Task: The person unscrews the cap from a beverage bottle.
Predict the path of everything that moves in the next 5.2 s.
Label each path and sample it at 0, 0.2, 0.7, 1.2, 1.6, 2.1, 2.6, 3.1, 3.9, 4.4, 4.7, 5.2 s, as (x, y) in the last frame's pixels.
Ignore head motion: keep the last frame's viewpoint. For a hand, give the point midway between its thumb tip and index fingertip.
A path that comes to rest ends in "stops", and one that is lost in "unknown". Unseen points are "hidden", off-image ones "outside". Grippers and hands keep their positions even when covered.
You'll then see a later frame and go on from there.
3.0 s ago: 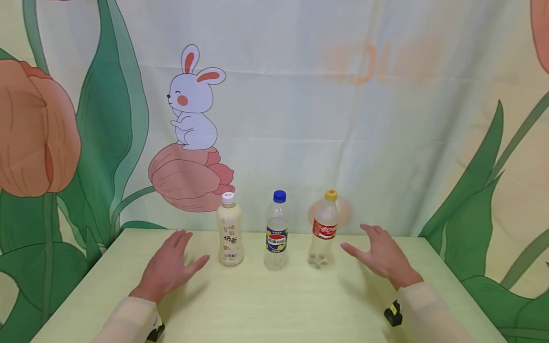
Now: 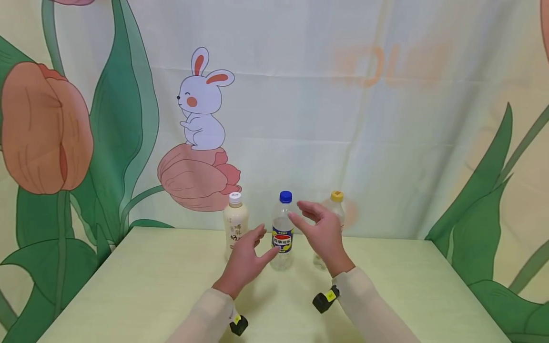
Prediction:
clear Pepsi bottle with blue label: (282, 236) (282, 236) (282, 236) (282, 236) (282, 236) (282, 235) (282, 235) (282, 235) (281, 236) (280, 238) (282, 242) (286, 254)
left hand: (267, 228) (269, 227) (274, 223) (278, 222) (279, 222) (278, 223) (279, 223) (278, 224) (278, 223) (278, 225) (279, 229) (283, 237)
right hand: (285, 204) (283, 199) (278, 190) (276, 191) (275, 191) (274, 192) (275, 192) (275, 192) (276, 192) (274, 193) (275, 196) (277, 201)

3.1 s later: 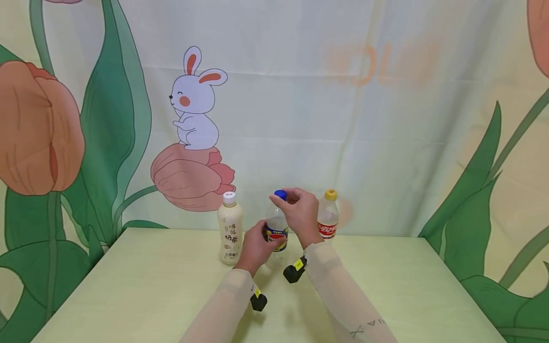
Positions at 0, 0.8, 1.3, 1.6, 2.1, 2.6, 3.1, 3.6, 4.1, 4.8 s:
clear Pepsi bottle with blue label: (276, 234) (276, 235) (275, 237) (277, 242) (280, 253) (282, 260) (281, 262) stops
blue bottle cap: (280, 194) (282, 194) (279, 194) (281, 197) (284, 203) (287, 208) (286, 210) stops
left hand: (273, 223) (273, 222) (273, 224) (274, 228) (278, 236) (281, 242) stops
right hand: (269, 192) (270, 191) (268, 192) (270, 195) (271, 200) (274, 206) (273, 207) stops

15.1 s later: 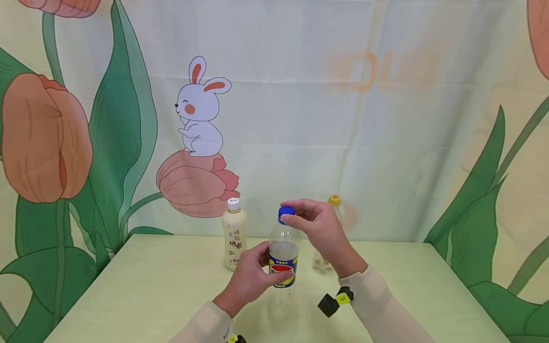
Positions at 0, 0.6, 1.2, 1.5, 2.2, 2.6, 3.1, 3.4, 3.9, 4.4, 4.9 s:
clear Pepsi bottle with blue label: (283, 266) (284, 266) (284, 266) (283, 266) (280, 257) (280, 249) (281, 242) stops
blue bottle cap: (287, 212) (288, 212) (287, 211) (287, 209) (289, 217) (283, 236) (280, 266) (282, 275) (279, 283) stops
left hand: (282, 247) (283, 248) (283, 247) (282, 247) (280, 241) (278, 234) (277, 228) (278, 226) unknown
right hand: (275, 208) (276, 209) (275, 208) (276, 206) (278, 212) (274, 231) (271, 257) (272, 265) (271, 273) stops

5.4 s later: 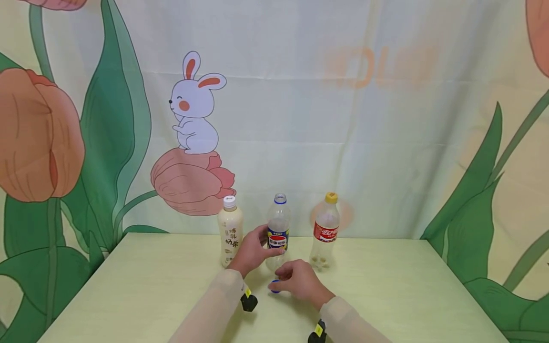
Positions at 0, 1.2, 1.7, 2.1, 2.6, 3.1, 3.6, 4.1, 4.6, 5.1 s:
Coca-Cola bottle with yellow cap: (325, 232) (325, 232) (325, 232) (325, 232) (325, 232) (325, 232) (325, 232) (324, 233) (325, 237) (313, 250)
left hand: (273, 230) (270, 244) (271, 242) (287, 240) (305, 235) (308, 225) (310, 222) (316, 225) (318, 230) (307, 242)
right hand: (266, 268) (284, 248) (296, 236) (310, 218) (322, 196) (319, 190) (316, 192) (315, 192) (312, 194) (301, 201)

